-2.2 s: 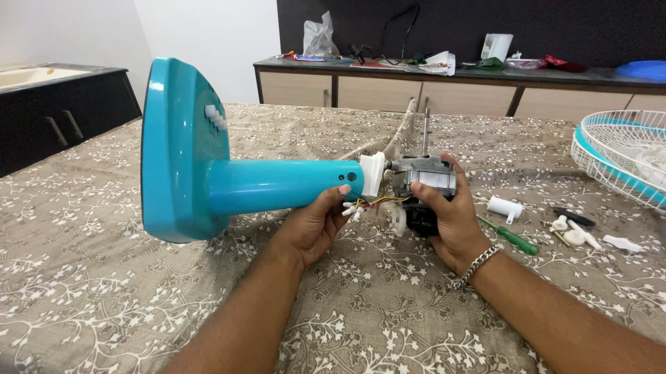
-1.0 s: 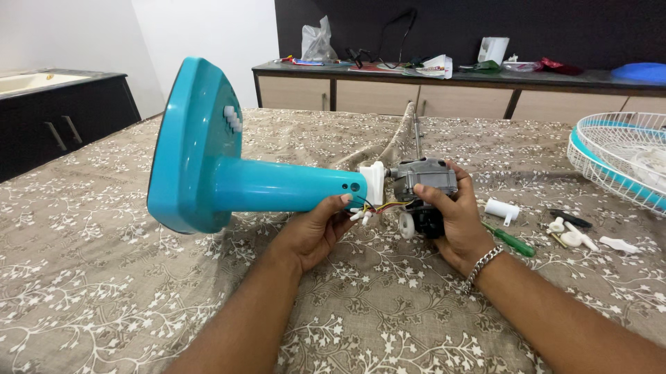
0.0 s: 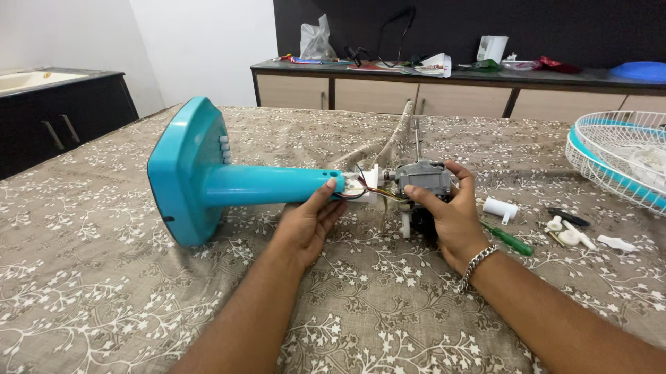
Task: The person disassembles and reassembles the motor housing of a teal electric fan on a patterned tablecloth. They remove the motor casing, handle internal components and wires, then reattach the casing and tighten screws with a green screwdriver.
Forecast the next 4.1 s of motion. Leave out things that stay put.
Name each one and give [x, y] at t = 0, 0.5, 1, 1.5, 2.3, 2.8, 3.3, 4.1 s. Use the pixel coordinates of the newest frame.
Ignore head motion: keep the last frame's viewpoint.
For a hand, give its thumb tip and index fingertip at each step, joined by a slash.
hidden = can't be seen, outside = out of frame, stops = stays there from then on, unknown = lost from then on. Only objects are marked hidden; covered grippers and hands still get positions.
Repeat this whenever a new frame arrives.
teal fan base with stand: [216, 181] [226, 175] [234, 180] [226, 176] [222, 157] [235, 171] stops
fan motor with white bracket: [421, 188] [417, 195] [412, 188] [414, 190] [396, 199] [397, 191] [413, 202] [398, 197]
left hand: [332, 183]/[332, 181] [332, 184]/[338, 195] [351, 207]/[341, 228] [307, 224]/[318, 178] [304, 213]/[334, 167] [399, 277]/[406, 241] [397, 247]/[396, 222] [387, 222]/[390, 181]
right hand: [412, 189]/[445, 165] [411, 185]/[427, 174] [396, 205]/[436, 165] [415, 203]/[441, 174] [424, 197]/[418, 177] [423, 200]/[447, 204] [404, 259]/[412, 244] [413, 233]/[421, 219]

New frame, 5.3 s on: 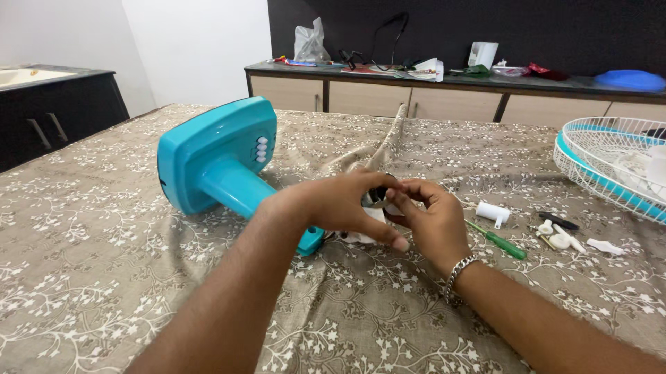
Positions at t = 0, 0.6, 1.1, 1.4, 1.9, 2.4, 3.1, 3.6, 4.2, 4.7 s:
fan motor with white bracket: [375, 197] [382, 181] [387, 188] [384, 196] [375, 199] [387, 191] [367, 200] stops
left hand: [390, 247]/[390, 186] [407, 224]/[411, 203] [374, 196]/[376, 191] [365, 187]/[368, 180] [379, 185]/[377, 176] [372, 191]/[372, 179] [367, 202]/[375, 182] stops
right hand: [393, 193]/[392, 189] [390, 201]/[391, 191] [396, 183]/[404, 187] [398, 200]/[397, 175] [390, 206]/[390, 174] [392, 203]/[395, 177] [495, 202]/[498, 199] [531, 227]/[531, 223] [550, 221]/[549, 221] [557, 223]/[548, 222]

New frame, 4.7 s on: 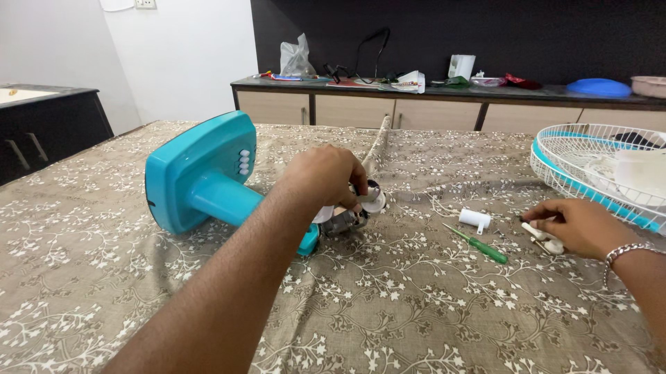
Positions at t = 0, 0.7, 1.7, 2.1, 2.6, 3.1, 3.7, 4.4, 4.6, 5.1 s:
small metal screw: hidden hidden hidden hidden hidden hidden hidden [446, 191] [405, 195] hidden
left hand: [354, 215]/[359, 195] [355, 217]/[359, 196] [354, 217]/[358, 198] [354, 218]/[358, 199] [352, 217]/[361, 196] [349, 212]/[358, 190] [352, 215]/[360, 191] [355, 201]/[358, 188] [351, 202]/[357, 186] [368, 194]/[372, 172]
right hand: [538, 228]/[530, 227] [515, 236]/[517, 234] [515, 235]/[517, 234] [513, 234]/[513, 232] [498, 233]/[497, 232] [500, 229]/[498, 228] [497, 230]/[499, 231] [454, 184]/[451, 193] [403, 196]/[399, 208] [373, 201]/[370, 210]

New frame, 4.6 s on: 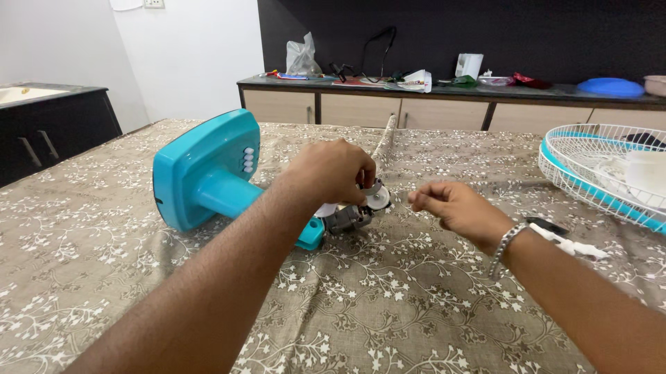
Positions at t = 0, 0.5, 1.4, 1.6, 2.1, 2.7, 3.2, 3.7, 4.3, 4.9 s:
left hand: [358, 202]/[364, 187] [376, 194]/[379, 172] [353, 237]/[331, 240] [322, 233]/[305, 234] [309, 237]/[294, 220] [336, 228]/[336, 231] [365, 211]/[371, 216] [372, 213]/[375, 216] [375, 219]/[379, 220] [367, 216]/[369, 217]
right hand: [411, 197]/[406, 208] [380, 202]/[377, 210] [384, 198]/[375, 211] [385, 197]/[375, 210] [383, 200]/[373, 209] [383, 202]/[373, 209] [394, 207]/[379, 217] [395, 205]/[393, 197] [396, 201]/[391, 201] [393, 205]/[389, 205]

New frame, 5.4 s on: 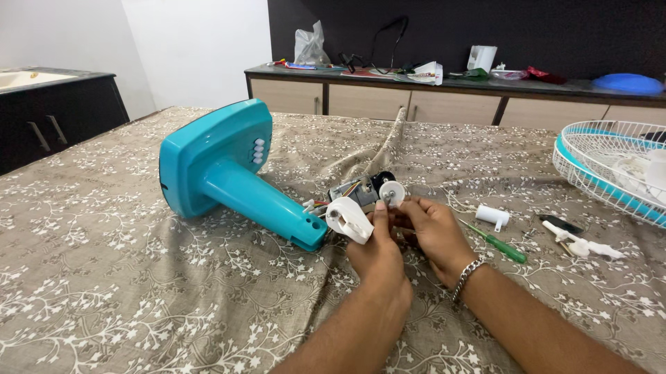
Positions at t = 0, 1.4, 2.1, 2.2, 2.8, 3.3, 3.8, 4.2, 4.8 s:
right hand: [402, 203]/[389, 210] [402, 205]/[397, 207] [402, 203]/[392, 194] [401, 205]/[394, 199] [393, 204]/[386, 204] [392, 205]/[386, 203] [391, 203]/[406, 197] [394, 203]/[403, 181] [401, 200]/[393, 196]

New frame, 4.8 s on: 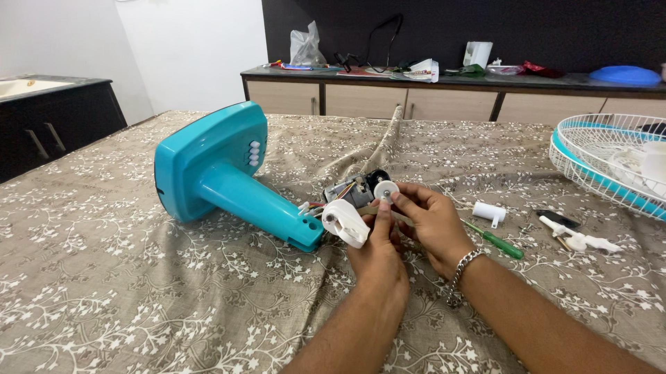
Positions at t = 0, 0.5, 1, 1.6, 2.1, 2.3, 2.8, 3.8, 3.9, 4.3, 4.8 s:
green screwdriver: [495, 241] [495, 241] [495, 241] [495, 241] [495, 241] [495, 241] [495, 241] [478, 215] [466, 195] [421, 156] [408, 186]
right hand: [397, 197]/[389, 192] [396, 197]/[389, 191] [397, 197]/[389, 190] [395, 196]/[390, 185] [397, 198]/[393, 182] [396, 197]/[391, 182] [397, 194]/[391, 184] [485, 224]/[494, 233] [473, 198]/[477, 208] [433, 146]/[428, 142] [415, 192]/[413, 175]

